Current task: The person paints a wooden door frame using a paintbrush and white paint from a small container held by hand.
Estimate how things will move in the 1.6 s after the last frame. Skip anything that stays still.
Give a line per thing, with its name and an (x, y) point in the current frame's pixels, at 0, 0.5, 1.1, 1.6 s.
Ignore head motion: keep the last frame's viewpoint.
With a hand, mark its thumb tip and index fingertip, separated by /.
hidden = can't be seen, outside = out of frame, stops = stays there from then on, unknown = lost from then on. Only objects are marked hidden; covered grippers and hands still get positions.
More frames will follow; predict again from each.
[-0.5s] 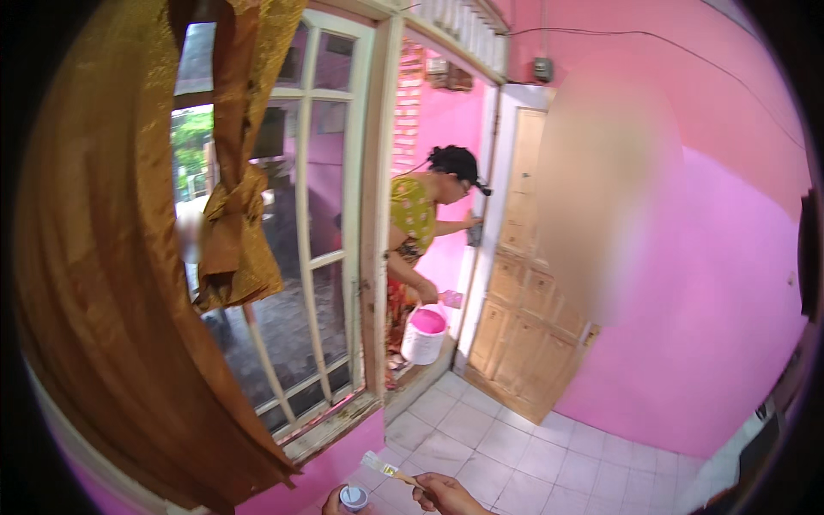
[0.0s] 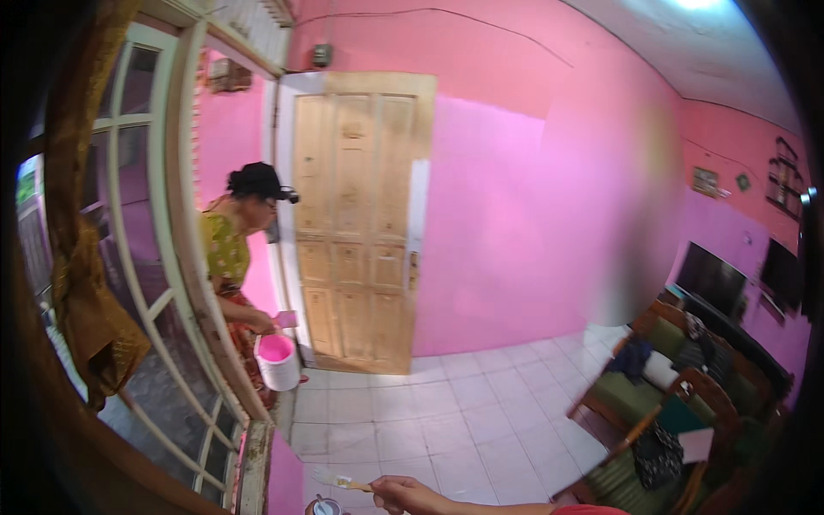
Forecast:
small paintbrush with wooden handle: (353, 485) (374, 490) (392, 481) (377, 488)
small container of white paint: (323, 507) (341, 507) (366, 506) outside
left hand: (350, 514)/(322, 498) outside/(340, 498) (384, 511)/(357, 490) outside/(350, 501)
right hand: (378, 482)/(371, 492) (400, 492)/(394, 504) (421, 486)/(412, 493) (407, 489)/(399, 497)

